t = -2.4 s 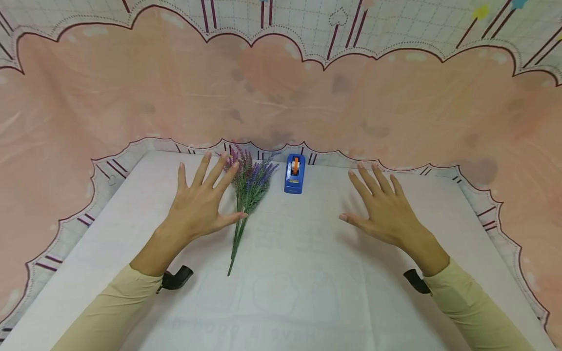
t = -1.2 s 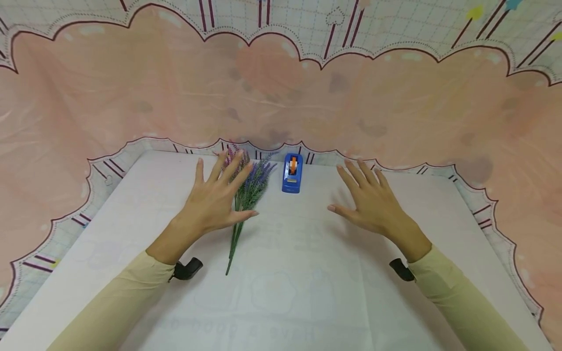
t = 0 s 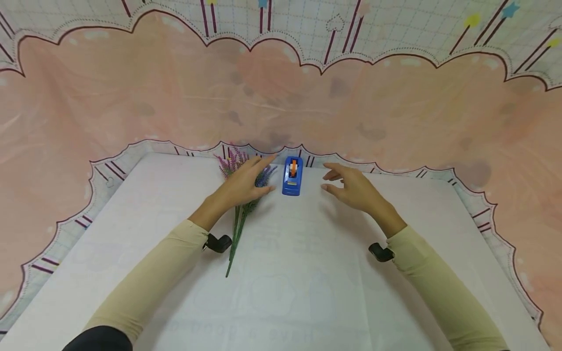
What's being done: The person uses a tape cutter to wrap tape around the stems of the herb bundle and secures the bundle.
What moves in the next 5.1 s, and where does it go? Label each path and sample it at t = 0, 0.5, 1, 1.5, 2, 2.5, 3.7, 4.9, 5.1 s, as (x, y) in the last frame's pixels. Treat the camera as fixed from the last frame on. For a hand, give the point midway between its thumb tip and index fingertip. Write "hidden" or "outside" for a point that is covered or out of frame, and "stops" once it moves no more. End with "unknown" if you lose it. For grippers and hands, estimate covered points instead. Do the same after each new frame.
left hand: (270, 172) (279, 168) (283, 164) (286, 168) stops
right hand: (316, 176) (312, 173) (305, 171) (296, 170) (285, 166) (283, 170) (291, 157) (290, 177) (288, 180)

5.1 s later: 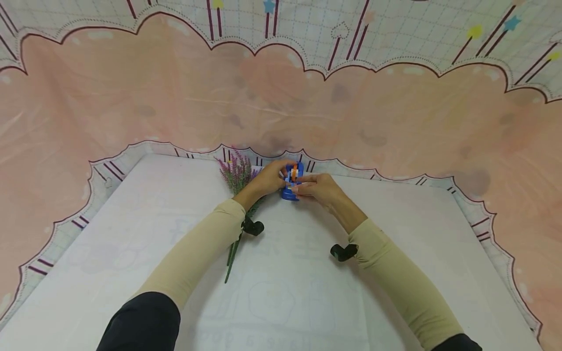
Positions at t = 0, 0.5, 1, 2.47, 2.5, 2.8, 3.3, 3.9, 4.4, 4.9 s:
right hand: (289, 184) (288, 187) (290, 190) (288, 198) (288, 198) (288, 200) (286, 203) (284, 207) (284, 210) (285, 212)

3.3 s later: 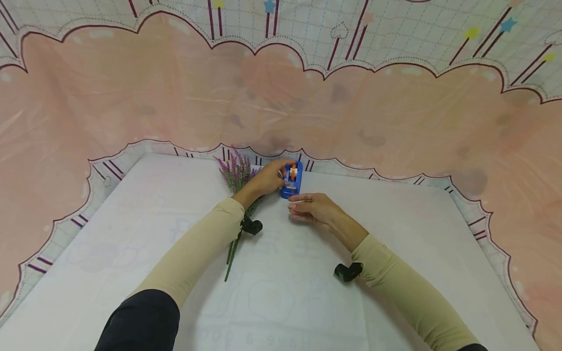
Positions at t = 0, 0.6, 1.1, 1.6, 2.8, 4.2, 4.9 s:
left hand: (286, 172) (286, 172) (286, 172) (286, 172) (286, 172) (253, 182) (235, 213)
right hand: (285, 202) (284, 206) (284, 209) (284, 211) (282, 219) (284, 224) (287, 225)

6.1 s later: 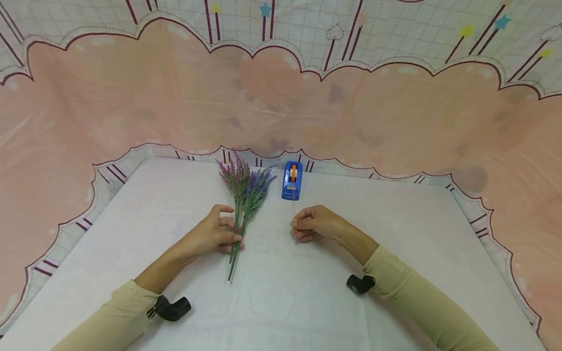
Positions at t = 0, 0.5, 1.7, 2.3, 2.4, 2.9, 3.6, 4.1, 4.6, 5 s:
artificial lavender bundle: (245, 202) (245, 201) (289, 179) (320, 193) (325, 200) (334, 205) (340, 207) stops
left hand: (230, 222) (235, 234) (266, 217) (283, 212) (282, 213) (282, 214) (281, 209) stops
right hand: (287, 225) (287, 225) (282, 227) (282, 227) (281, 227) (280, 223) (288, 210) stops

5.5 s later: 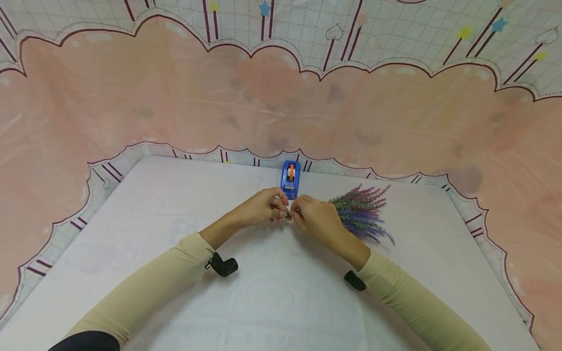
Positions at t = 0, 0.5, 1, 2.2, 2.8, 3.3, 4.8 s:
artificial lavender bundle: (341, 211) (345, 214) (344, 213) (344, 209) (345, 205) (342, 201) (339, 197)
left hand: (280, 210) (280, 210) (282, 215) (279, 209) (278, 206) (278, 202) (275, 199)
right hand: (287, 212) (287, 213) (287, 215) (291, 208) (291, 205) (292, 201) (290, 196)

